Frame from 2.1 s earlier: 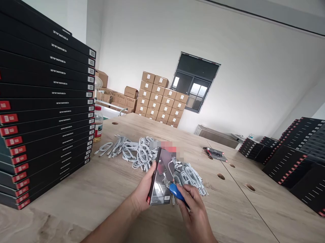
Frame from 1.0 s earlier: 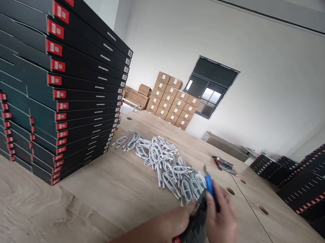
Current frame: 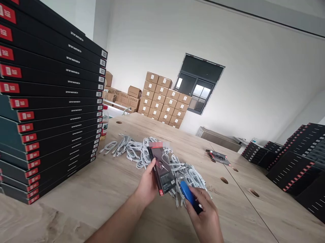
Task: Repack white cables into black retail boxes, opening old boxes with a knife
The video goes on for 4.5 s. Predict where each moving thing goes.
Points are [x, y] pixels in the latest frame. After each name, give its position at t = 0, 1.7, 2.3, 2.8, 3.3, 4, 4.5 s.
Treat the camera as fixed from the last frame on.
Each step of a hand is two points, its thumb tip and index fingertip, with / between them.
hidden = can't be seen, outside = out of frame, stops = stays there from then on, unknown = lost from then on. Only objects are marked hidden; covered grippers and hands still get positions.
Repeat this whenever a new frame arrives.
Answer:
black retail cable box with red stripe: [162, 168] [157, 158] [157, 157] [158, 165] [150, 154] [157, 160] [162, 164]
blue utility knife: [189, 195] [177, 229] [177, 229] [177, 229] [194, 191] [175, 183] [195, 180]
left hand: [157, 159]/[165, 159] [151, 151]/[162, 148] [150, 152]/[163, 150] [147, 153]/[162, 154] [151, 157]/[150, 149] unknown
right hand: [188, 198]/[187, 188] outside unknown

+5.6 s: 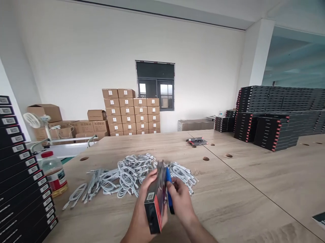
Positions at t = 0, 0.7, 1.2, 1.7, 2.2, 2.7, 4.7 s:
black retail cable box with red stripe: [157, 197] [134, 189] [162, 203] [162, 205] [162, 209] [164, 206] [169, 203]
blue utility knife: [169, 188] [152, 209] [160, 189] [201, 183] [221, 200] stops
left hand: [165, 202]/[157, 177] [118, 185]/[140, 175] [154, 184]/[167, 181] unknown
right hand: [169, 177]/[168, 181] [160, 217]/[153, 213] [166, 193]/[164, 186] [202, 178]/[203, 178] [223, 184]/[225, 184] [225, 177]/[223, 179] outside

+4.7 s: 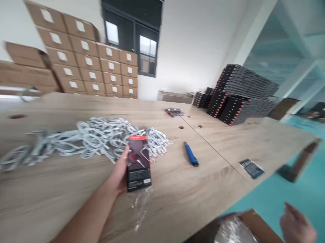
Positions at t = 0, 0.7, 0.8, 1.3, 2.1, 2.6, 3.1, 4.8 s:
black retail cable box with red stripe: [139, 163] [129, 161] [135, 154] [151, 141] [152, 142] [144, 145] [130, 160] [130, 164]
clear plastic wrap: [141, 206] [134, 199] [140, 193] [144, 175] [139, 174] [143, 179] [133, 192] hidden
left hand: [130, 146]/[147, 155] [114, 143]/[132, 146] [112, 142]/[133, 146] [147, 162]/[141, 173] [145, 161]/[142, 170] [131, 148]/[131, 155] [132, 153]/[134, 152] [132, 158]/[132, 142]
right hand: [282, 198]/[278, 191] [133, 164]/[126, 164] [140, 155]/[134, 158] [153, 144]/[150, 144] [156, 142]/[151, 146] [147, 149]/[143, 150] [143, 189]/[131, 162] [192, 155]/[189, 151]

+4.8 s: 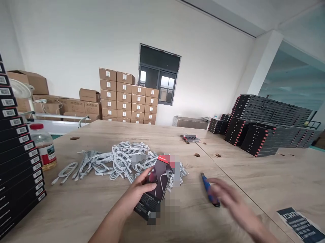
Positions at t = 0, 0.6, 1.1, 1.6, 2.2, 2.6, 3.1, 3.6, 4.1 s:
black retail cable box with red stripe: [154, 188] [143, 175] [142, 178] [140, 182] [139, 188] [141, 189] [132, 188] [131, 189] [122, 195]
left hand: [158, 183]/[156, 166] [153, 173]/[135, 154] [153, 184]/[159, 165] [150, 191]/[165, 172] [152, 201]/[167, 182] [154, 204]/[165, 183] [149, 188]/[157, 175] [149, 189]/[155, 172] [146, 194]/[153, 172]
right hand: [215, 189]/[211, 183] [143, 200]/[142, 185] [163, 182]/[155, 172] [158, 189]/[153, 182] [160, 193]/[156, 187] [164, 189]/[159, 187] [163, 186]/[156, 182] [169, 172]/[171, 179] [169, 178]/[167, 180]

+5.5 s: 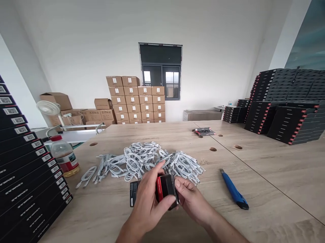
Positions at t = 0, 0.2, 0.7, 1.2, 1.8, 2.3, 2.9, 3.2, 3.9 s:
black retail cable box with red stripe: [153, 191] [160, 191] [165, 185] [165, 193] [168, 201] [167, 203] [166, 204] stops
left hand: [171, 191]/[165, 163] [159, 180]/[160, 163] [158, 177]/[155, 169] [157, 178]/[154, 170] [160, 184]/[164, 186] [158, 184]/[164, 187] [158, 178]/[166, 181] [158, 178]/[167, 180] [156, 177]/[165, 182]
right hand: [175, 181]/[170, 192] [175, 179]/[166, 187] [176, 185]/[179, 170] [180, 183]/[181, 174] [182, 185]/[176, 183] [182, 184]/[177, 187] [182, 186]/[176, 186] [182, 183]/[177, 185] [176, 199]/[172, 195]

